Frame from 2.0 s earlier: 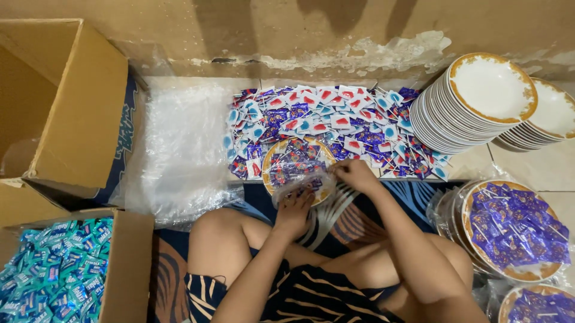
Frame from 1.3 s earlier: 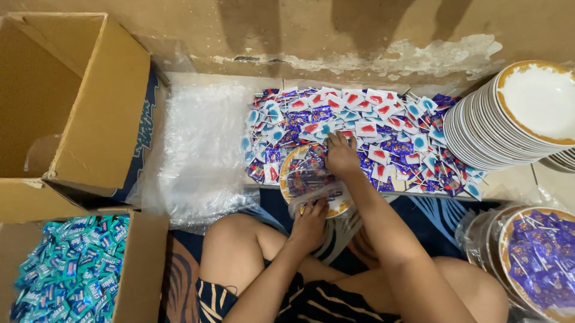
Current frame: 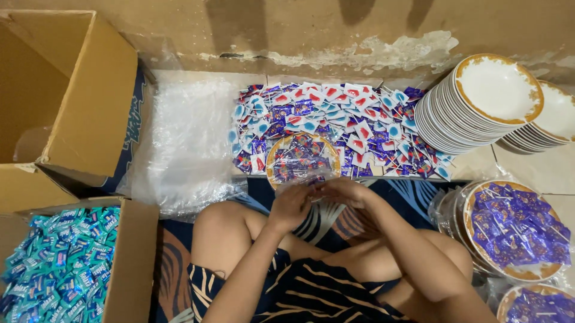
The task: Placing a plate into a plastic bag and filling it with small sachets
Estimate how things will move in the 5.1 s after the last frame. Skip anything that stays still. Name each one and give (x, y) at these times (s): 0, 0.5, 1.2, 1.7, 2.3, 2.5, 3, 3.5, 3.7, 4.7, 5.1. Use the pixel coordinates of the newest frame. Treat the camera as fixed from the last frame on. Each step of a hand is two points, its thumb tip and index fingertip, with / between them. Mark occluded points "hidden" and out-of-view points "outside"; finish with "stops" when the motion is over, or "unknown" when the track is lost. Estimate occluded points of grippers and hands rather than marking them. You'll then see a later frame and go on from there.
red and white lollipop sachet: (342, 182) (344, 192) (347, 191) (356, 174) (355, 170) (355, 170) (354, 170) (354, 169) (354, 168) (351, 169) (349, 170)
purple lollipop sachet: hidden hidden hidden hidden hidden (296, 129) (310, 176) (319, 184) (318, 182) hidden hidden
left hand: (312, 197)/(313, 191) (307, 207)/(311, 192) (318, 211)/(321, 191) (314, 199)/(311, 194) (307, 149)/(310, 139) (304, 149)/(308, 135) (310, 186)/(316, 183) (310, 198)/(313, 195) (314, 189)/(314, 181) (311, 196)/(312, 179) (313, 196)/(318, 189)
right hand: (317, 190)/(312, 190) (345, 199)/(338, 192) (345, 189)/(341, 180) (354, 176)/(359, 169) (358, 165)/(361, 155) (357, 166)/(360, 157) (357, 171)/(359, 161) (355, 174)/(357, 164) (355, 171)/(355, 163) (344, 155)/(336, 143) (343, 154)/(338, 144)

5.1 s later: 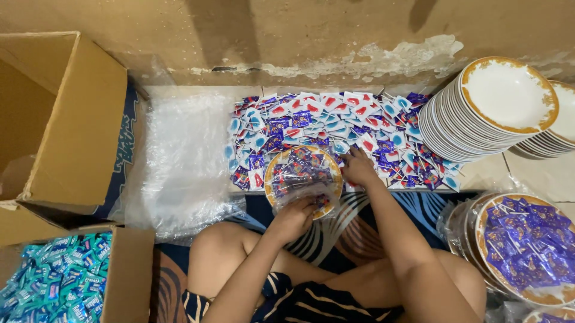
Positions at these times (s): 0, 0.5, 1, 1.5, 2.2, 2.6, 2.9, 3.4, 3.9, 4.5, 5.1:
purple lollipop sachet: hidden hidden (353, 153) (372, 174) (311, 207) hidden hidden hidden hidden hidden hidden
purple lollipop sachet: hidden hidden hidden hidden hidden hidden hidden (344, 146) (324, 210) (311, 197) hidden
left hand: (313, 216)/(318, 207) (304, 206)/(305, 204) (295, 209)/(292, 205) (283, 219)/(288, 206) (284, 221)/(286, 203) (283, 218)/(284, 199) (284, 215)/(281, 191) (284, 211)/(283, 187) (284, 215)/(284, 188) (282, 212)/(284, 189) (285, 208)/(285, 190)
right hand: (344, 167)/(339, 156) (353, 164)/(350, 151) (350, 178)/(342, 163) (368, 182)/(369, 168) (309, 234)/(305, 214) (315, 219)/(316, 199) (343, 169)/(342, 162) (341, 154)/(342, 140) (333, 210)/(329, 205) (314, 233)/(308, 203) (330, 171)/(329, 160)

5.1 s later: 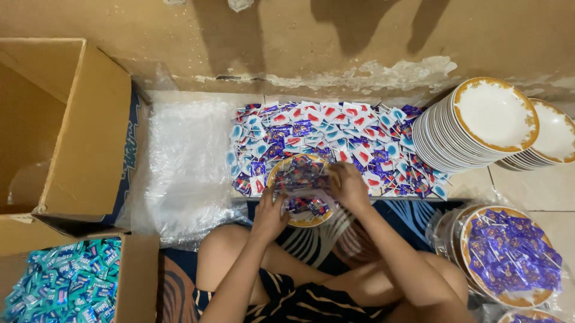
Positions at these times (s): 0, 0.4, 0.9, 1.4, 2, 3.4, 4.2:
purple lollipop sachet: hidden (334, 154) (321, 202) (307, 207) hidden hidden hidden
right hand: (330, 181)/(329, 170) (331, 160)/(334, 143) (327, 207)/(325, 204) (307, 239)/(296, 216) (317, 190)/(316, 182) (317, 246)/(311, 218) (314, 243)/(306, 218)

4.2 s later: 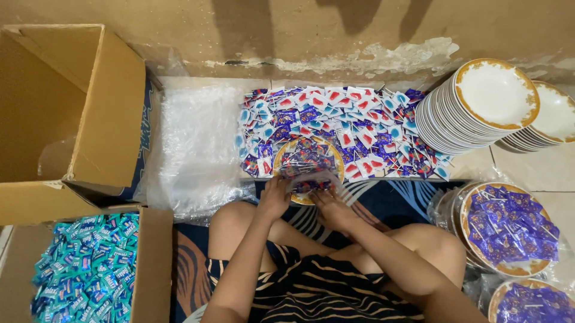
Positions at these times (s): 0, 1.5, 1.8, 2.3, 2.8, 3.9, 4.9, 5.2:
left hand: (290, 195)/(289, 181) (291, 190)/(290, 182) (290, 193)/(287, 186) (286, 206)/(285, 197) (284, 203)/(283, 197) (283, 190)/(280, 187) stops
right hand: (318, 219)/(310, 195) (333, 163)/(330, 166) (327, 196)/(325, 190) (309, 214)/(308, 195) (336, 195)/(338, 182) (340, 188)/(340, 185) (342, 191)/(343, 188) (345, 187)/(346, 187)

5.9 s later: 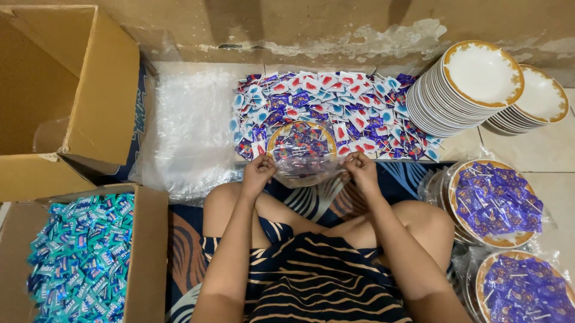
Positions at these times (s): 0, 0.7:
left hand: (275, 170)/(275, 163) (270, 158)/(273, 161)
right hand: (343, 163)/(347, 159) (354, 159)/(353, 153)

